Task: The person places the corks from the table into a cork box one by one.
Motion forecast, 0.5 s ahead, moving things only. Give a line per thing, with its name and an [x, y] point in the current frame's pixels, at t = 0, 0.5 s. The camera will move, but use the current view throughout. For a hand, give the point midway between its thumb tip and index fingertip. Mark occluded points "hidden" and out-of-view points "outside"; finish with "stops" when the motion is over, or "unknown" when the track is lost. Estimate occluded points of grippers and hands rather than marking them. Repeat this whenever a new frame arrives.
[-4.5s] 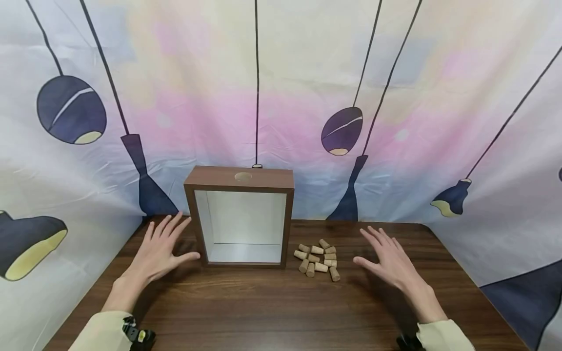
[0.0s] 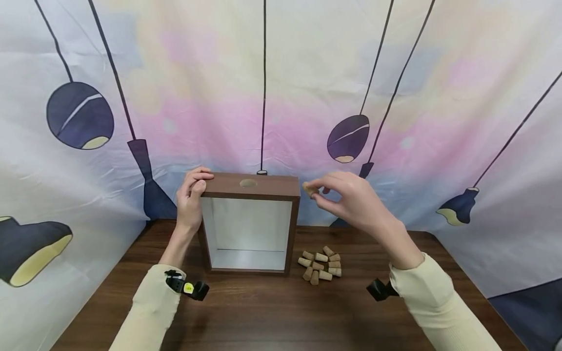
brown wine cork: [310, 189] [280, 181]
right hand: [303, 193] [274, 183]

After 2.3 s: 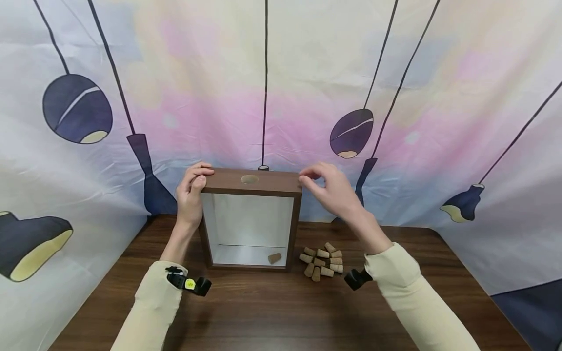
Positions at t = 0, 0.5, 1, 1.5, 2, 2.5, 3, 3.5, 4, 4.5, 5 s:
pale wine cork: [336, 267] [336, 267] [336, 267] [336, 267] [336, 267] [337, 268] [338, 266] [338, 251] [338, 232] [333, 209] [322, 184]
right hand: [291, 177] [315, 191] [327, 215] [333, 239] [334, 262] [334, 269] [336, 267] [337, 253] [337, 233] [333, 211] [323, 188]

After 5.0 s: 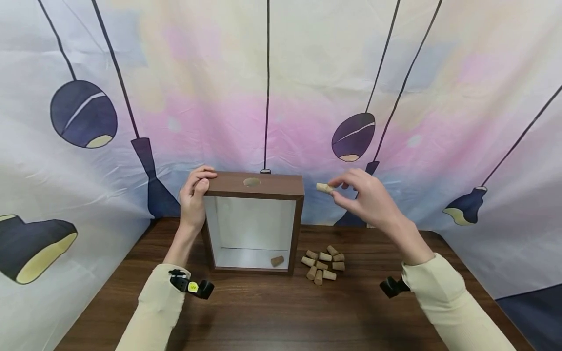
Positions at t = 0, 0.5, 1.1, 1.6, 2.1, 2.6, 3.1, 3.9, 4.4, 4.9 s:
pale wine cork: [324, 187] [298, 173] [263, 176] [252, 183] [263, 248] stops
right hand: [325, 191] [299, 176] [263, 178] [247, 177] [280, 179] [319, 194] [334, 218] [337, 258] [337, 266] [337, 265]

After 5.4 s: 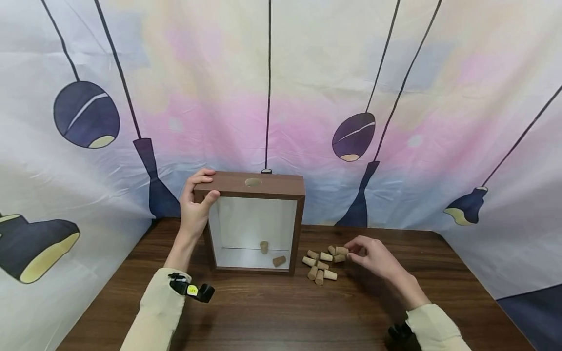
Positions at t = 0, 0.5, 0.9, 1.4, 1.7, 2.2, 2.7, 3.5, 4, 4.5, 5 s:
tan wine cork: [342, 251] [340, 232] [342, 213] [326, 185] [308, 178] [269, 180] [256, 181] [255, 258] stops
right hand: [340, 253] [340, 235] [341, 216] [326, 189] [309, 181] [270, 182] [257, 182] [284, 180] [311, 188] [323, 212] [331, 235]

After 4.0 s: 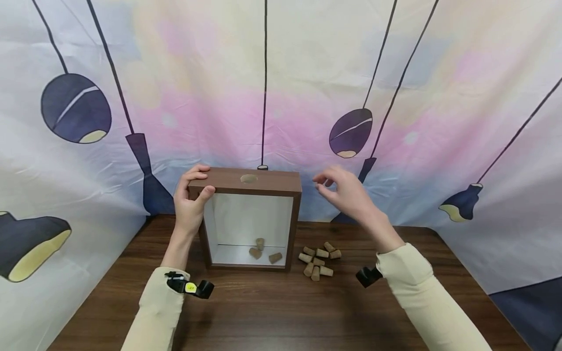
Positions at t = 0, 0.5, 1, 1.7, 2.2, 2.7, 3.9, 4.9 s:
tan wine cork: [335, 254] [335, 254] [335, 254] [335, 254] [336, 253] [338, 238] [323, 186] [266, 177]
right hand: [307, 184] [320, 209] [327, 231] [329, 253] [331, 254] [333, 238] [319, 189] [265, 177]

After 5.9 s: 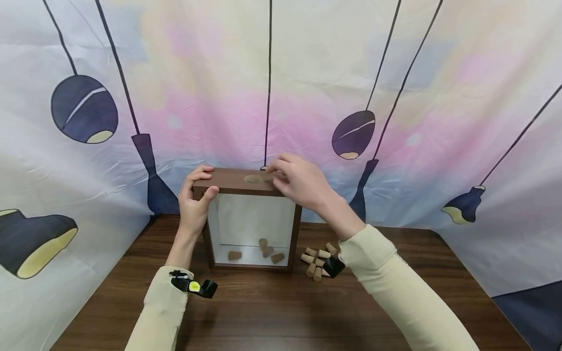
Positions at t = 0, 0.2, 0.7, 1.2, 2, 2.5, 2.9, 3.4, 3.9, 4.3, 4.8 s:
brown wine cork: [331, 248] [331, 248] [331, 248] [331, 248] [331, 248] [332, 249] [331, 240] [330, 225] [324, 204] [314, 185] [294, 178]
right hand: [263, 176] [279, 176] [311, 187] [319, 213] [323, 245] [323, 248] [323, 241] [322, 226] [317, 204] [306, 187] [284, 179]

